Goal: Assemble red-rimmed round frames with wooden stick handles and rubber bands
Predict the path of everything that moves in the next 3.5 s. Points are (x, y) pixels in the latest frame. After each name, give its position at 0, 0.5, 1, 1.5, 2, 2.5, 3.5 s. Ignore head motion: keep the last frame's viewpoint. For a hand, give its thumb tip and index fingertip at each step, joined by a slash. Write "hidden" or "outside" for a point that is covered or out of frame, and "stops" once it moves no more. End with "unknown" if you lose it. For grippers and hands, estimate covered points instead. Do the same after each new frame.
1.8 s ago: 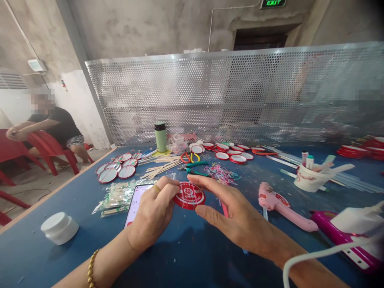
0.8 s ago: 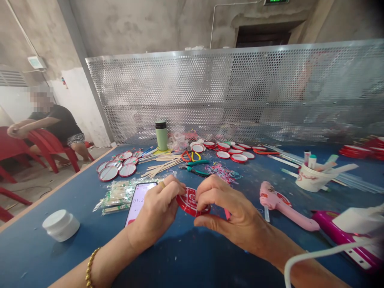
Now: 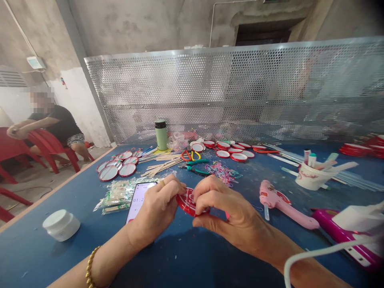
red-rimmed round frame: (191, 202) (192, 203) (192, 203) (193, 203) (193, 204) (193, 205) (194, 190)
left hand: (175, 191)/(185, 197) (175, 191)/(186, 197) (176, 191)/(186, 197) (176, 191)/(186, 197) (175, 191)/(187, 197) (176, 193)/(186, 198) (188, 191)/(188, 190)
right hand: (196, 221)/(199, 218) (195, 223)/(200, 215) (195, 222)/(199, 217) (193, 227)/(199, 207) (194, 233)/(198, 206) (196, 234)/(201, 211) (222, 164)/(223, 171)

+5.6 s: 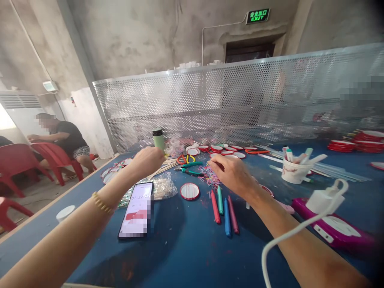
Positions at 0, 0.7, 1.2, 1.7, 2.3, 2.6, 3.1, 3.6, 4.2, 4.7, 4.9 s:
flat wooden stick: hidden hidden (166, 155) (195, 196) (192, 212) (189, 227) (194, 231) (191, 224) (190, 220) (190, 218) (190, 215)
coral pink pen: (215, 206) (215, 206) (215, 206) (215, 206) (215, 206) (215, 206) (211, 199) (202, 183) (216, 202) (213, 200) (212, 197)
left hand: (165, 157)/(163, 158) (163, 169)/(162, 165) (164, 156)/(162, 160) (201, 197)/(200, 206) (197, 207)/(200, 216) (197, 210)/(197, 216) (200, 214)/(203, 225) (197, 207)/(198, 217) (195, 206)/(197, 211) (195, 208)/(199, 215) (193, 206)/(198, 211)
right hand: (210, 161)/(211, 167) (207, 164)/(209, 169) (206, 168)/(208, 171) (208, 161)/(209, 166) (206, 182)/(209, 191) (207, 192)/(209, 195) (214, 201)/(206, 189) (207, 178)/(201, 179) (205, 191)/(202, 187) (200, 191)/(202, 194) (202, 192)/(198, 189)

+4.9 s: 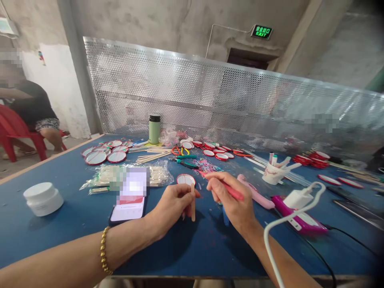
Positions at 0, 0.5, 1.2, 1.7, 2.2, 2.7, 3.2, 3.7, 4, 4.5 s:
coral pink pen: (223, 187) (216, 195) (216, 193) (222, 195) (221, 195) (223, 197) (215, 197) (212, 200) stops
right hand: (212, 181)/(206, 179) (208, 188)/(201, 186) (209, 185)/(199, 181) (214, 187)/(204, 184) (212, 188)/(202, 187) (215, 189)/(205, 186) (207, 191)/(200, 187) stops

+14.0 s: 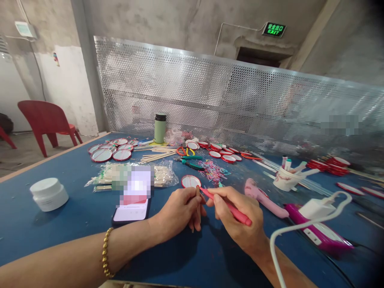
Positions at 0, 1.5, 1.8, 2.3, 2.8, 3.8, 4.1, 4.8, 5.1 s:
flat wooden stick: (198, 207) (200, 206) (199, 212) (194, 233) (200, 234) (196, 236) (199, 238) stops
coral pink pen: (226, 206) (231, 199) (237, 196) (240, 240) (241, 238) (245, 243) (241, 247) (236, 244) (237, 244)
left hand: (204, 197)/(204, 208) (207, 200)/(207, 210) (205, 210)/(205, 211) (200, 226)/(202, 233) (208, 225)/(207, 235) (203, 225)/(204, 230) (205, 228)/(205, 237) stops
right hand: (217, 196)/(209, 195) (217, 192)/(211, 183) (223, 190)/(217, 193) (227, 230)/(220, 221) (230, 230)/(218, 218) (234, 231)/(223, 222) (230, 237)/(218, 227) (224, 234)/(215, 226) (226, 235)/(215, 226)

